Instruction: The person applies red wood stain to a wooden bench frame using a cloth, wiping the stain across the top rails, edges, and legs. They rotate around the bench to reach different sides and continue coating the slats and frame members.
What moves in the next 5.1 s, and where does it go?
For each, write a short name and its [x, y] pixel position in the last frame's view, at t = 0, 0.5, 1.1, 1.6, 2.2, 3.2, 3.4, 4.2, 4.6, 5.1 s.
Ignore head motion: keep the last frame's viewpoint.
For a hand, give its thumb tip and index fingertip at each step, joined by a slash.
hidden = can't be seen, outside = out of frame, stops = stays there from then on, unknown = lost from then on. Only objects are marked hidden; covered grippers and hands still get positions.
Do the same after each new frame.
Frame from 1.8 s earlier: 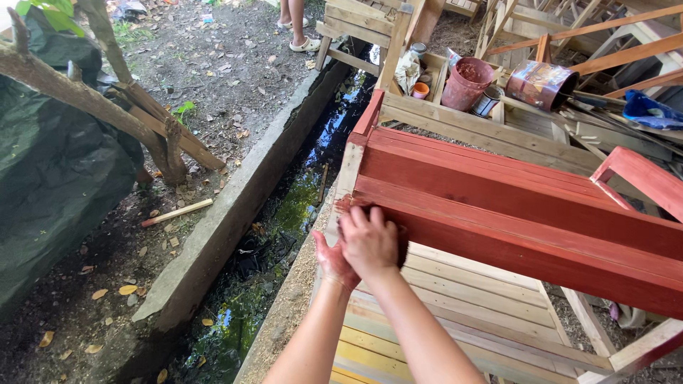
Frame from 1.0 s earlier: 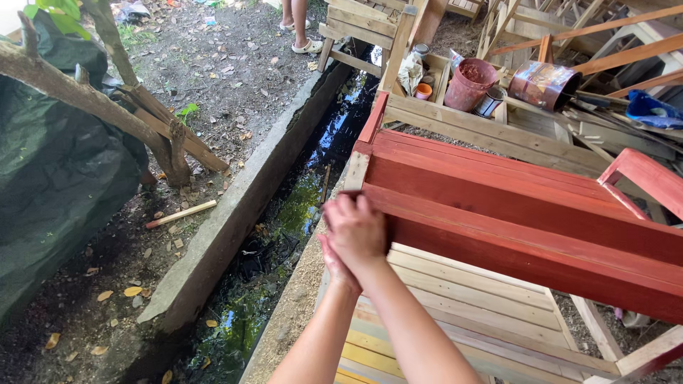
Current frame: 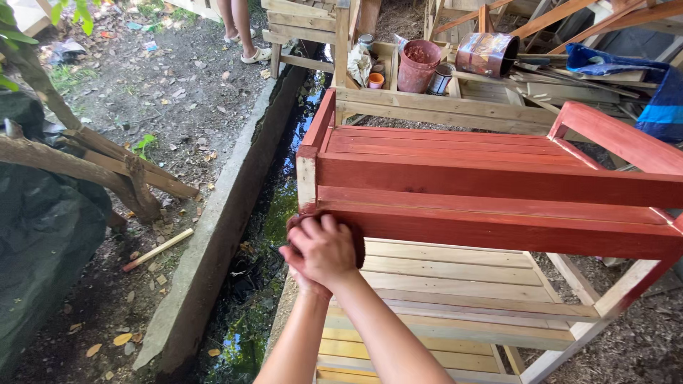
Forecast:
red-stained cloth rag: [326, 231] [454, 227] [529, 248] [322, 229] [399, 220] [419, 224] [452, 223] [525, 236] [485, 230] [589, 271]
left hand: [284, 245]/[310, 226] [281, 240]/[322, 222] [284, 255]/[328, 225] [280, 256]/[311, 226] [276, 243]/[320, 221] [358, 232]/[383, 210] [350, 229]/[386, 220] [359, 227]/[386, 217] [363, 228]/[386, 215] [312, 258]/[338, 231]
right hand: [294, 242]/[304, 232] [433, 236]/[444, 228] [512, 239]/[532, 239] [283, 242]/[282, 231] [390, 239]/[390, 228] [396, 233]/[404, 222] [438, 237]/[445, 226] [506, 225]/[519, 227] [469, 231]/[483, 226] [594, 255]/[612, 259]

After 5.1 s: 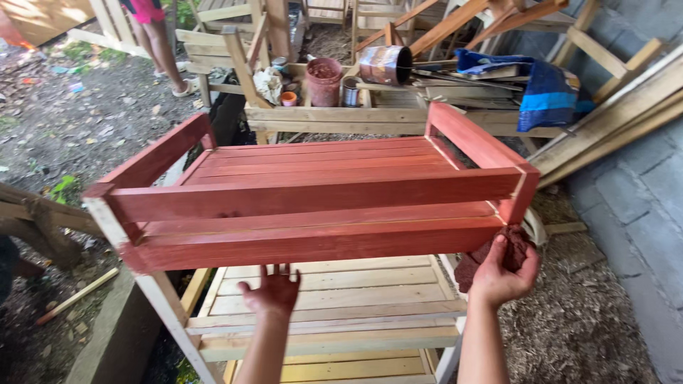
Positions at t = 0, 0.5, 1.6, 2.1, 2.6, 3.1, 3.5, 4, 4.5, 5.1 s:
red-stained cloth rag: [499, 254] [381, 230] [228, 264] [201, 222] [214, 208] [203, 202] [192, 205] [197, 212] [225, 229] [244, 225]
left hand: [239, 280]/[267, 248] [210, 269]/[250, 240] [218, 269]/[239, 249] [217, 281]/[272, 255] [228, 270]/[286, 249] [188, 249]/[215, 258] [191, 232]/[203, 231] [194, 199]/[198, 189] [257, 185]/[267, 184] [264, 173]/[282, 193]
right hand: [501, 237]/[516, 239] [365, 223]/[382, 221] [196, 283]/[196, 264] [184, 235]/[197, 217] [208, 216]/[217, 189] [200, 208]/[205, 183] [186, 215]/[191, 186] [193, 221]/[196, 191] [213, 222]/[224, 201] [238, 224]/[253, 201]

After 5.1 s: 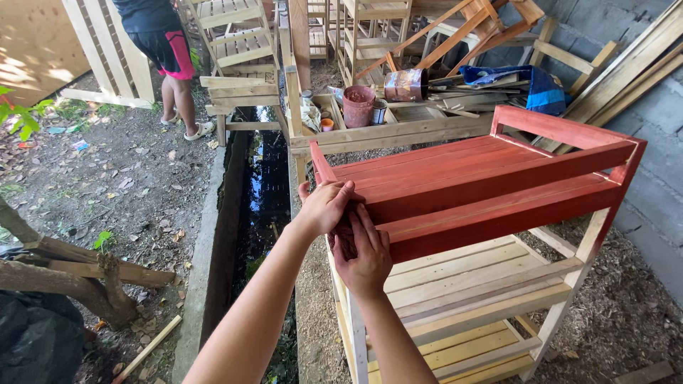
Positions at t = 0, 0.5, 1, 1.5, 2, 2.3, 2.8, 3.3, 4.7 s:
red-stained cloth rag: [346, 235] [355, 246] [349, 257] [347, 211] [350, 218] [352, 244] [365, 242] [351, 217] [362, 314]
left hand: [350, 186]/[359, 204] [345, 177]/[357, 191] [336, 174]/[354, 191] [335, 176]/[347, 189] [340, 176]/[358, 194] [341, 179]/[358, 198] [347, 178]/[362, 196] [341, 180]/[360, 192] [345, 167]/[359, 175]
right hand: [338, 236]/[352, 212] [351, 238]/[363, 223] [343, 251]/[350, 237] [345, 210]/[349, 196] [349, 212]/[356, 201] [352, 232]/[361, 222] [361, 233]/[371, 226] [351, 214]/[361, 204] [364, 302]/[373, 294]

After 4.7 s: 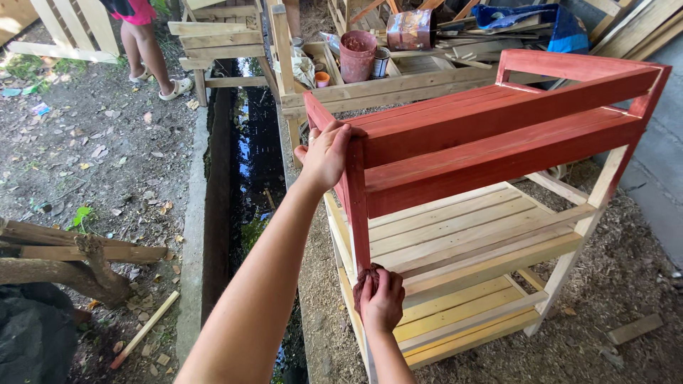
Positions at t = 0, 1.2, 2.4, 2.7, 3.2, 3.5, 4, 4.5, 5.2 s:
red-stained cloth rag: [366, 284] [359, 221] [410, 198] [352, 217] [375, 220] [373, 240] [369, 231] [367, 239] [387, 246]
left hand: [348, 130]/[363, 139] [349, 156]/[357, 149] [326, 157]/[328, 157] [338, 155]/[340, 155] [349, 164]/[355, 162] [361, 174]/[367, 165] [353, 159]/[360, 142] [359, 156]/[364, 141] [358, 255]/[371, 249]
right hand: [368, 272]/[377, 263] [343, 220]/[364, 212] [401, 195]/[411, 191] [337, 213]/[350, 206] [359, 219]/[375, 210] [357, 240]/[382, 224] [359, 235]/[378, 216] [359, 242]/[373, 225] [378, 246]/[395, 232]

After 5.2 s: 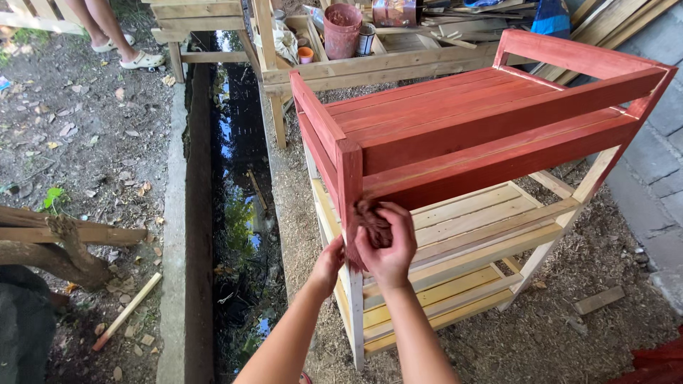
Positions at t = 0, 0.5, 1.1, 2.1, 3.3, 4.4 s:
red-stained cloth rag: [369, 224] [356, 252] [359, 229] [364, 227] [364, 299] [366, 232]
left hand: [342, 235]/[355, 229] [325, 232]/[338, 232] [325, 221]/[337, 224] [333, 216]/[345, 218] [311, 197]/[340, 198] [338, 217]/[326, 196]
right hand: [361, 224]/[377, 210] [338, 254]/[344, 244] [344, 240]/[354, 231] [353, 229]/[364, 221] [360, 289]/[369, 280] [359, 222]/[366, 209]

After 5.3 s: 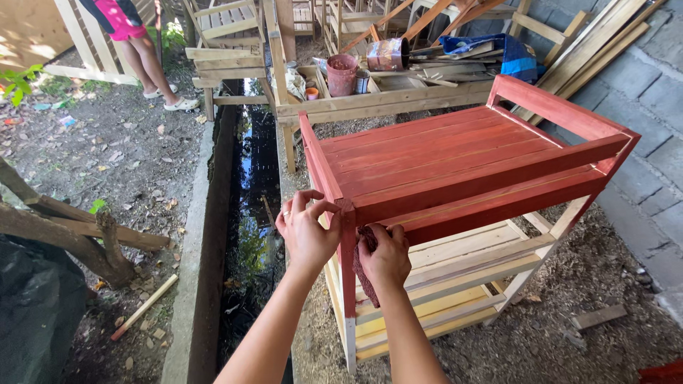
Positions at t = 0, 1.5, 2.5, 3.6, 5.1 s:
red-stained cloth rag: [366, 251] [386, 314] [477, 279] [369, 327] [395, 321]
left hand: [337, 217]/[336, 212] [359, 298]/[362, 291] [366, 278]/[366, 275] [355, 277]/[351, 265] [414, 267]/[409, 253]
right hand: [360, 241]/[368, 227] [380, 300]/[391, 285] [465, 289]/[470, 273] [356, 328]/[363, 305] [383, 324]/[385, 313]

